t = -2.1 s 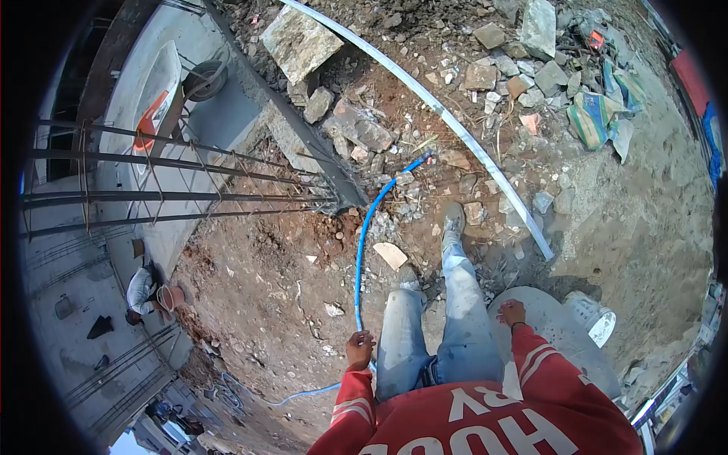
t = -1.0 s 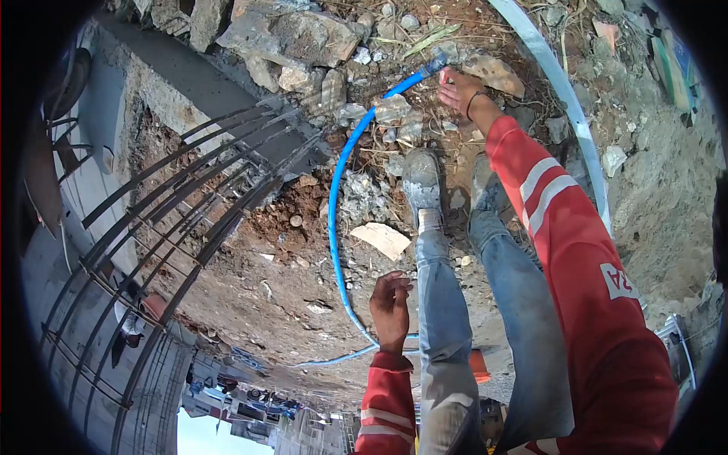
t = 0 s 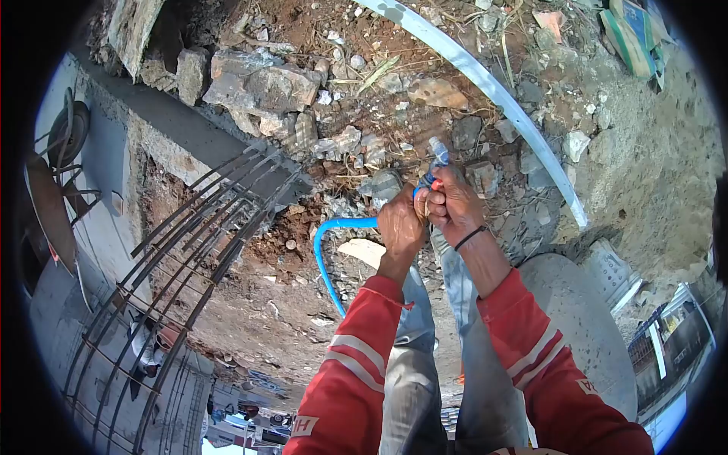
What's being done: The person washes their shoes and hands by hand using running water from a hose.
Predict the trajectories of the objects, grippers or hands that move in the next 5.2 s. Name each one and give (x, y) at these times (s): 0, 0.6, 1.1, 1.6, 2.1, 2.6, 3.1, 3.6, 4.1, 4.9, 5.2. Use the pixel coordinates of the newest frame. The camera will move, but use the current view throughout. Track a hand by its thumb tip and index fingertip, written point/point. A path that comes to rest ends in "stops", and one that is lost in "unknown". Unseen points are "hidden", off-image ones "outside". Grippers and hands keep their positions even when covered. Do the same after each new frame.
blue water hose with tap nozzle: (339, 223) (339, 253) (333, 243) (328, 245) (322, 247) (320, 246) (324, 244) (329, 243) (331, 245) (333, 242) (338, 240)
left hand: (427, 186)/(416, 195) (408, 207)/(409, 214) (408, 278)/(390, 265) (436, 353)/(416, 330) (430, 345)/(415, 327) (434, 345)/(417, 327) (437, 346)/(417, 327) (441, 340)/(418, 328) (439, 344)/(418, 329) (389, 248)/(386, 230) (413, 222)/(402, 196)
right hand: (437, 165)/(438, 184) (413, 179)/(427, 170) (417, 196)/(420, 195) (402, 205)/(406, 201) (386, 207)/(391, 202) (376, 207)/(383, 203) (376, 187)/(385, 183) (403, 199)/(407, 196) (400, 205)/(403, 204) (407, 204)/(408, 204) (425, 197)/(423, 197)

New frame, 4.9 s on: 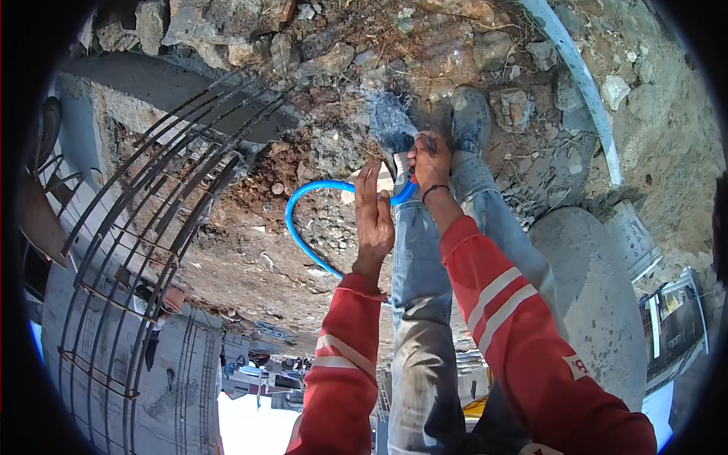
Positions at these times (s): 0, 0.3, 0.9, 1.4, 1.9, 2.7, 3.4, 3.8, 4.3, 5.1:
blue water hose with tap nozzle: (318, 184) (327, 181) (318, 176) (323, 173) (311, 179) (316, 176) (327, 183) (327, 181) (324, 179) (322, 205)
left hand: (392, 192)/(387, 166) (423, 156)/(409, 123) (408, 153)/(404, 125) (405, 105)/(390, 80) (399, 122)/(374, 99) (400, 123)/(396, 89) (400, 129)/(402, 99) (404, 145)/(404, 112) (421, 172)/(420, 168) (405, 160)/(415, 164)
right hand: (416, 132)/(416, 132) (439, 124)/(437, 125) (427, 113)/(428, 112) (415, 108)/(417, 109) (390, 110)/(394, 110) (427, 116)/(429, 118) (438, 149)/(437, 153) (436, 161)/(436, 163) (434, 156)/(432, 159) (371, 130)/(374, 134)

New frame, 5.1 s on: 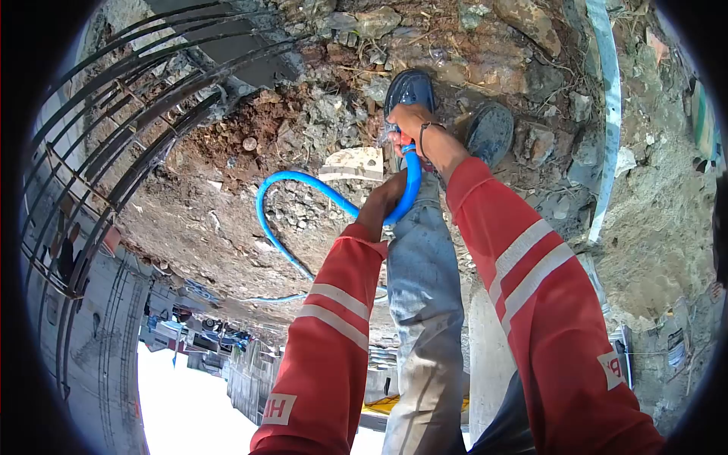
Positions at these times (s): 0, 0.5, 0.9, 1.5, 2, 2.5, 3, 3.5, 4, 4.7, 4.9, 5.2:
blue water hose with tap nozzle: (307, 180) (303, 180) (308, 177) (315, 168) (354, 158) (377, 151) (385, 152) (370, 146) (442, 191) (396, 153) (443, 190) (443, 188)
left hand: (416, 157)/(416, 163) (386, 138)/(406, 144) (396, 142)/(407, 144) (396, 114)/(399, 117) (467, 83)/(459, 70) (511, 124)/(515, 111) (513, 138)/(519, 125) (495, 165)/(493, 161) (485, 175)/(482, 173) (513, 149)/(521, 136) (504, 157)/(519, 137) (501, 154)/(518, 137)
right hand: (393, 112)/(394, 118) (382, 124)/(387, 129) (385, 125)/(389, 133) (408, 79)/(407, 84) (497, 69)/(496, 75) (527, 121)/(522, 123) (532, 142)/(528, 144) (510, 177)/(505, 178) (512, 181)/(506, 181) (515, 170)/(509, 168) stops

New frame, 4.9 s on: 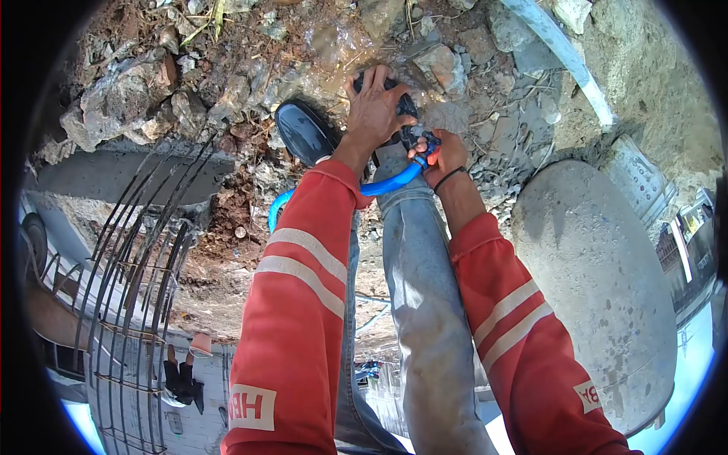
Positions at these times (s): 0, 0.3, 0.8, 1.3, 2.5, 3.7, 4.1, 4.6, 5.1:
blue water hose with tap nozzle: (375, 189) (368, 189) (361, 191) (357, 188) (286, 197) (310, 149) (322, 151) (455, 118) (433, 105)
left hand: (408, 115)/(406, 83) (402, 115)/(404, 85) (392, 110)/(398, 79) (393, 109)/(387, 75) (447, 59)/(454, 7) (503, 10)/outside (496, 22)/outside (491, 38)/(471, 2) outside
right hand: (436, 126)/(433, 129) (432, 122)/(428, 125) (424, 117)/(420, 122) (418, 110)/(414, 116) (470, 10)/(470, 17) (490, 52)/(490, 58) (503, 63)/(503, 69) (504, 64)/(507, 67) (481, 19)/(486, 26)

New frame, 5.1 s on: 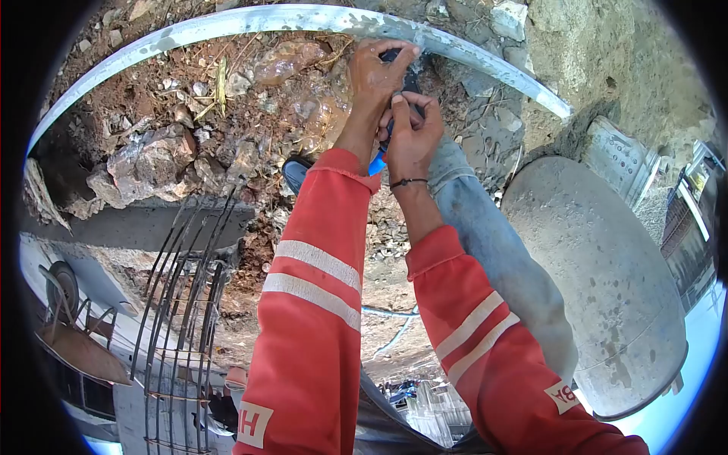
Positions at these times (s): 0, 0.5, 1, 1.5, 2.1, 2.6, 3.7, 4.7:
blue water hose with tap nozzle: (377, 166) (299, 227) (300, 218) (303, 215) (307, 215) (300, 218) (308, 213) (310, 215)
left hand: (406, 44)/(396, 41) (408, 61)/(380, 36) (405, 110)/(381, 74) (401, 111)/(381, 83) (401, 131)/(380, 99) (407, 117)/(383, 90) (389, 106)/(379, 88) (405, 159)/(405, 155)
right hand: (397, 95)/(404, 97) (388, 116)/(391, 120) (398, 132)/(400, 136) (401, 130)/(402, 133) (405, 135)/(407, 139) (400, 140)/(401, 144) (393, 134)/(398, 137) (393, 169)/(396, 172)

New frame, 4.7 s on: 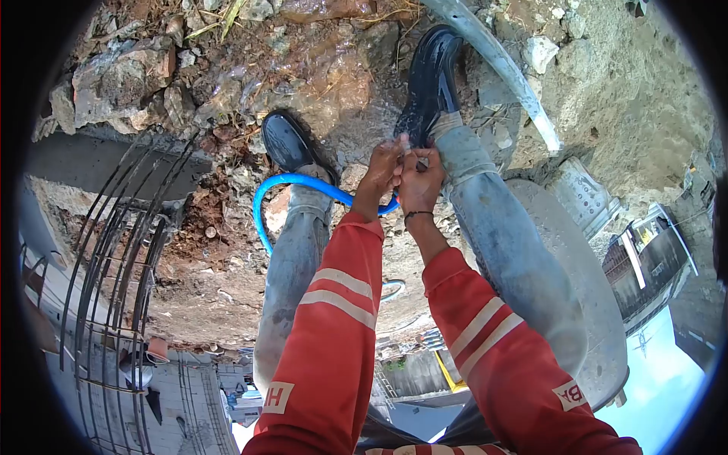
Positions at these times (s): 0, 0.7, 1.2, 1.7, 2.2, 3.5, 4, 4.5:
blue water hose with tap nozzle: (296, 179) (286, 178) (298, 178) (302, 178) (309, 174) (250, 187) (238, 203) (236, 224)
left hand: (405, 145)/(403, 141) (398, 114)/(395, 138) (414, 119)/(415, 136) (417, 121)/(409, 128) (415, 102)/(410, 112) (304, 155)/(277, 130) (305, 146)/(261, 141) (304, 172)/(277, 149)
right hand: (406, 151)/(407, 155) (404, 150)/(410, 152) (414, 144)/(420, 146) (416, 143)/(421, 145) (421, 107)/(427, 109) (304, 135)/(313, 134) (287, 144)/(295, 141) (284, 138)/(293, 139)

